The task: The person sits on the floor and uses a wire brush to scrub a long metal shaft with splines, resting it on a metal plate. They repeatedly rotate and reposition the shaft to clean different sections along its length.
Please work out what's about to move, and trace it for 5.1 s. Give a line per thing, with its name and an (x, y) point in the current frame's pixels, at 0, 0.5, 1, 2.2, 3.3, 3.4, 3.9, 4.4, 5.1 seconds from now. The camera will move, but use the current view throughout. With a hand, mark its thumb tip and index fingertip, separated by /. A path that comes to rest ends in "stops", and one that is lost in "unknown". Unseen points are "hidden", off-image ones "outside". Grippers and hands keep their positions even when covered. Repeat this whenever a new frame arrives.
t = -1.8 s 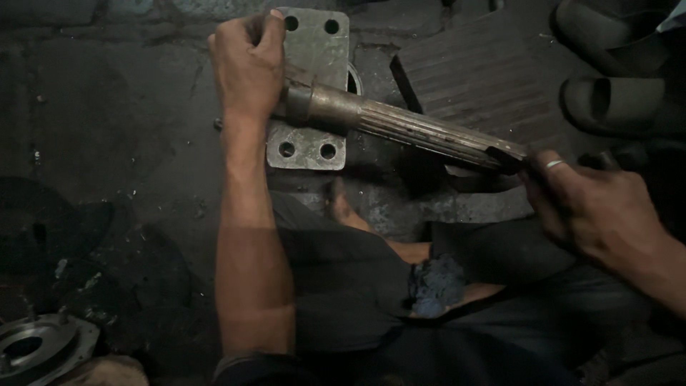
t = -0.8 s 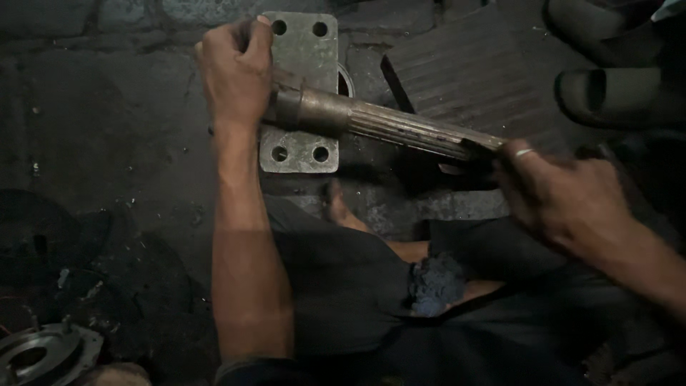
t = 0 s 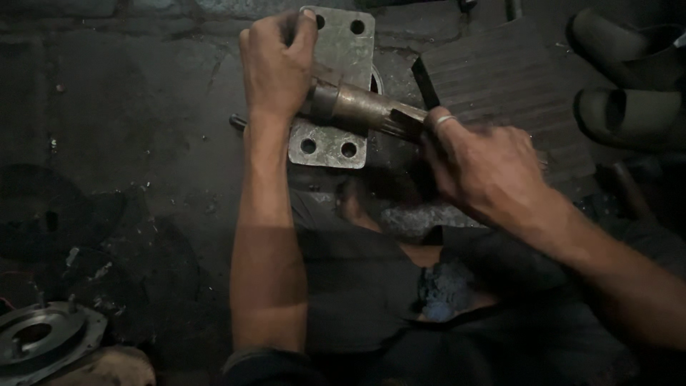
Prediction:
splined metal shaft: (399, 118) (405, 127) stops
flat metal scraper blade: (411, 123) (526, 173) (535, 178) (441, 140) (541, 168) (541, 170) (506, 159) (449, 136) (462, 137)
left hand: (306, 12)/(310, 46) (307, 15)/(299, 45) (309, 24)/(296, 61) (304, 20)/(294, 58) (300, 18)/(293, 55) (300, 18)/(291, 56) (303, 19)/(300, 43) (303, 23)/(297, 55) (300, 27)/(291, 63)
right hand: (433, 151)/(440, 134) (562, 204)/(533, 161) (588, 202)/(541, 167) (500, 158)/(440, 124) (587, 222)/(559, 156) (587, 220)/(563, 160) (543, 199)/(525, 147) (481, 174)/(466, 116) (498, 176)/(468, 122)

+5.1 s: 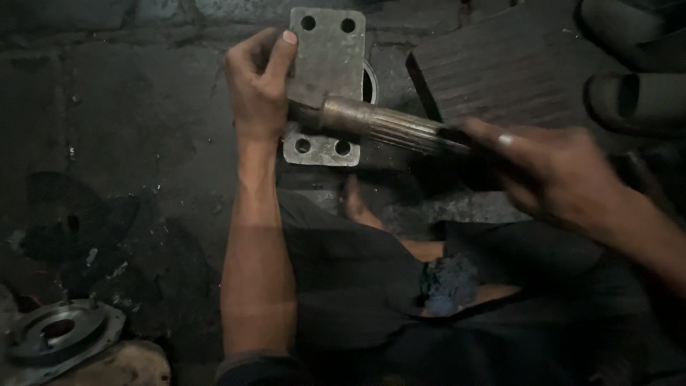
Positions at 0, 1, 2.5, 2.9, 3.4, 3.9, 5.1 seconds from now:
flat metal scraper blade: (459, 137) (528, 182) (416, 139) (519, 159) (485, 153) (423, 136) (571, 158)
left hand: (287, 36)/(282, 71) (285, 49)/(278, 50) (287, 34)/(288, 48) (295, 36)/(301, 57) (297, 39)/(300, 69) (296, 41)/(303, 61) (288, 42)/(277, 39)
right hand: (499, 177)/(464, 123) (598, 214)/(551, 171) (460, 157)/(424, 116) (550, 203)/(539, 154) (514, 190)/(505, 137) (446, 164)/(435, 112) (581, 174)/(585, 146)

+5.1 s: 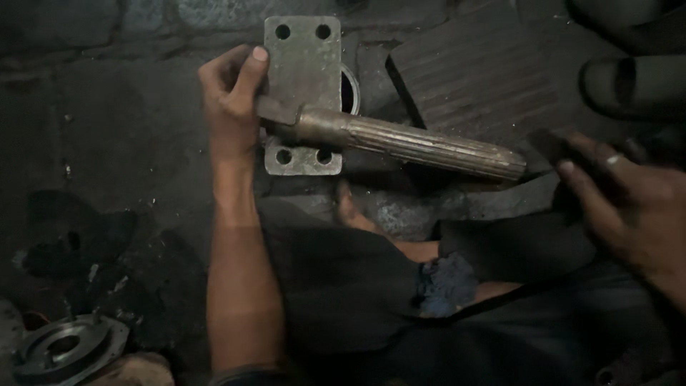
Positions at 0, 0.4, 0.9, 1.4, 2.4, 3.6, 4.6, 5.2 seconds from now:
splined metal shaft: (382, 137) (384, 136) (382, 137) (394, 108) (391, 118) (394, 112) (396, 110) (382, 104)
flat metal scraper blade: (555, 152) (575, 152) (552, 143) (604, 98) (526, 161) (580, 127) (484, 108) (418, 96)
left hand: (257, 53)/(250, 49) (247, 49)/(241, 47) (251, 55)/(268, 63) (188, 38)/(233, 85) (230, 24)/(259, 84) (248, 0)/(266, 58) outside/(269, 61) outside/(268, 59)
right hand: (567, 169)/(570, 139) (575, 160)/(567, 144) (561, 148)/(545, 151) (605, 105)/(589, 112) (541, 180)/(558, 174) (604, 155)/(591, 131) (515, 124)/(523, 99) (484, 92)/(455, 70)

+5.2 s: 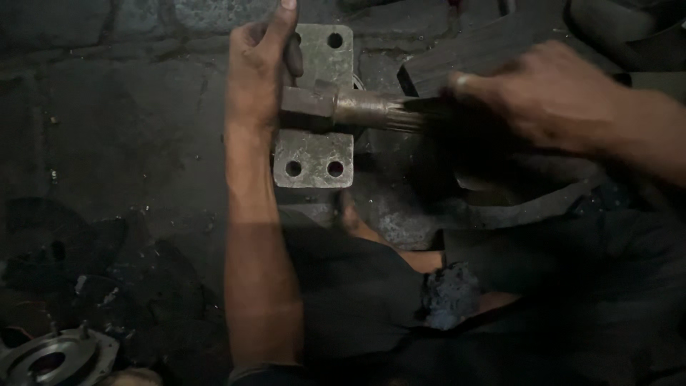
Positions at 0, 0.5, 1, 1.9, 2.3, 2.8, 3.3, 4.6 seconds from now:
splined metal shaft: (403, 113) (412, 117) (408, 110) (375, 104) (368, 99) (413, 126) (397, 137) (410, 135)
flat metal scraper blade: (431, 106) (554, 132) (495, 120) hidden hidden (518, 142) (553, 151) (470, 144)
left hand: (286, 5)/(290, 66) (286, 7)/(289, 58) outside/(282, 58) (258, 11)/(277, 29) (305, 33)/(296, 39) (302, 88)/(285, 91) (279, 81)/(269, 102) (289, 77)/(286, 94)
right hand: (497, 103)/(467, 83) (614, 147)/(573, 120) (570, 110)/(515, 105) (462, 101)/(439, 85) unknown

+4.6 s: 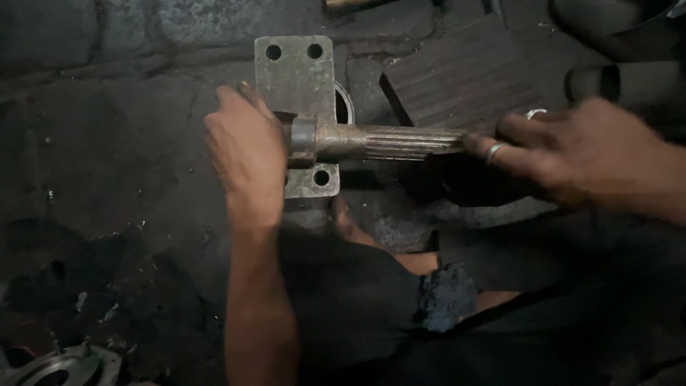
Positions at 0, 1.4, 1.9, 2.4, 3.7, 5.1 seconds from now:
flat metal scraper blade: (452, 149) (466, 150) (418, 141) (417, 133) (474, 143) (430, 157)
right hand: (530, 162)/(469, 142) (503, 182)/(499, 145) (445, 166)/(456, 148) (478, 146)/(449, 121) (550, 157)/(497, 140) (486, 177)/(441, 149)

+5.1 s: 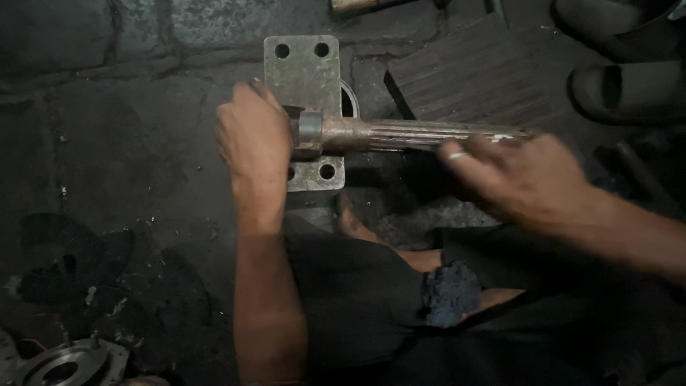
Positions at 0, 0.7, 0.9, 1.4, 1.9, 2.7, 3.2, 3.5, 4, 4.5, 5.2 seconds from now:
flat metal scraper blade: (432, 153) (474, 150) (416, 149) (399, 149) (431, 158) (419, 156) (483, 159) (500, 177) (516, 182) (519, 174) (515, 169)
left hand: (262, 82)/(258, 101) (261, 81)/(258, 100) (262, 80)/(258, 100) (259, 78)/(257, 100) (258, 82)/(258, 102) (261, 82)/(257, 99) (258, 76)/(262, 98) (242, 65)/(259, 86) (246, 66)/(263, 86) (256, 66)/(266, 92) (262, 65)/(275, 94)
right hand: (486, 172)/(443, 145) (539, 172)/(491, 149) (476, 156)/(424, 145) (456, 170)/(415, 147) (467, 188)/(454, 154) (456, 187)/(443, 153) (508, 197)/(506, 164) (515, 205)/(513, 182) (537, 210)/(540, 184) (545, 206)/(549, 180) (536, 194)/(538, 176)

